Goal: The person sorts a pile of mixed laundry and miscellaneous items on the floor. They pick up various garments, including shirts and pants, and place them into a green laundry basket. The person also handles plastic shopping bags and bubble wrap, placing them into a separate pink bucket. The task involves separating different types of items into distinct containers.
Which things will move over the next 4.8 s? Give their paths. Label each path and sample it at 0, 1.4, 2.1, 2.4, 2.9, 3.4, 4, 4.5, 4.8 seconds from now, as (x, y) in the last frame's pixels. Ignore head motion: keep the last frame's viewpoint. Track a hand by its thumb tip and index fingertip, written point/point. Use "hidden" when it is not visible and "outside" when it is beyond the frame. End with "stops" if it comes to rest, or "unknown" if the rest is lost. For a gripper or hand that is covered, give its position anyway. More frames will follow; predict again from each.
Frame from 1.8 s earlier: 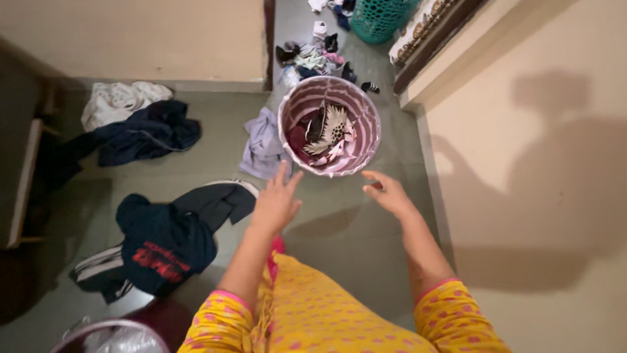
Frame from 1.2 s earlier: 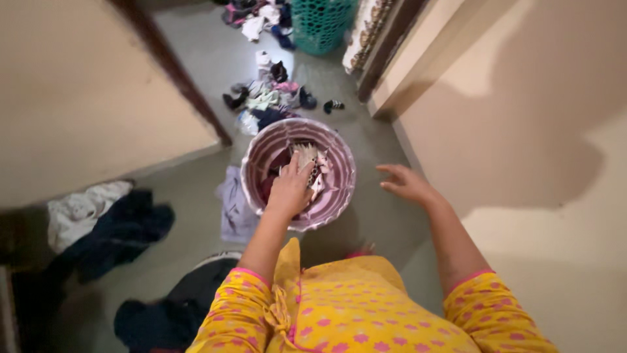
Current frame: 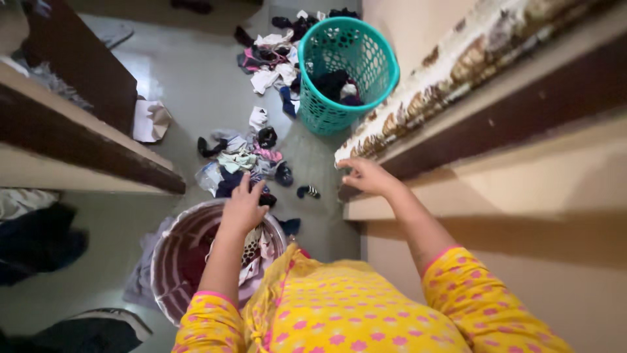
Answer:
left hand: (266, 209)/(262, 179) outside outside outside outside outside outside outside outside
right hand: (345, 179)/(340, 162) outside outside outside outside outside outside outside outside

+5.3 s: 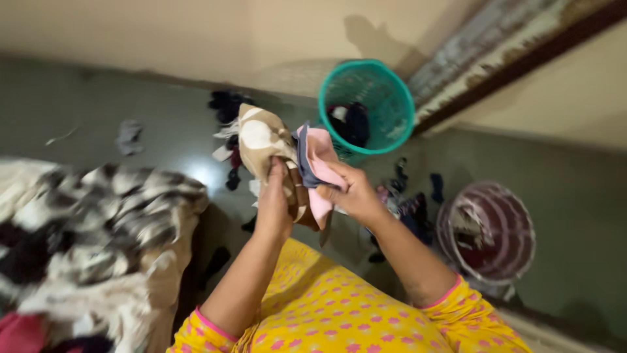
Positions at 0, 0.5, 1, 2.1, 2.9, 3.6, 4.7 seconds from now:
brown and beige floral cloth: (269, 152) (466, 153) (564, 207) hidden hidden hidden hidden
pink and grey patterned cloth: (318, 169) (486, 159) (592, 231) (504, 249) hidden hidden hidden
left hand: (272, 164)/(281, 155) (441, 193)/(442, 182) (509, 189)/(510, 181) (295, 212)/(288, 182) (90, 343)/(43, 340) outside outside
right hand: (317, 190)/(318, 159) (468, 191)/(496, 169) (562, 235)/(583, 234) (345, 155)/(341, 142) (96, 265)/(63, 265) outside outside

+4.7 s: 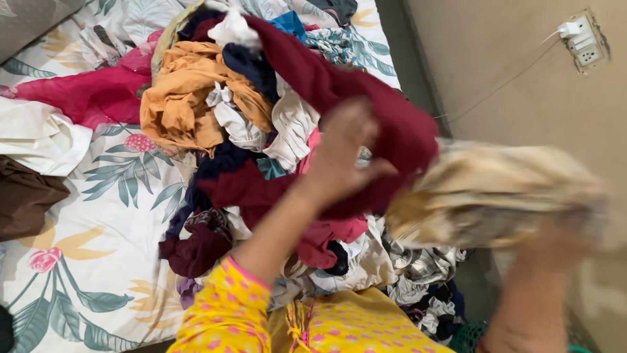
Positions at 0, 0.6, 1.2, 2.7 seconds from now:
yellow and beige patterned cloth: (490, 194) (395, 229) (455, 245) (582, 336)
long maroon garment: (367, 123) (323, 104) (461, 185) (555, 263)
left hand: (389, 175)/(374, 133) (333, 108)/(344, 90) (419, 215)/(431, 158) (460, 288)/(488, 258)
right hand: (503, 182)/(503, 163) (402, 212)/(440, 163) (544, 225)/(536, 216) outside

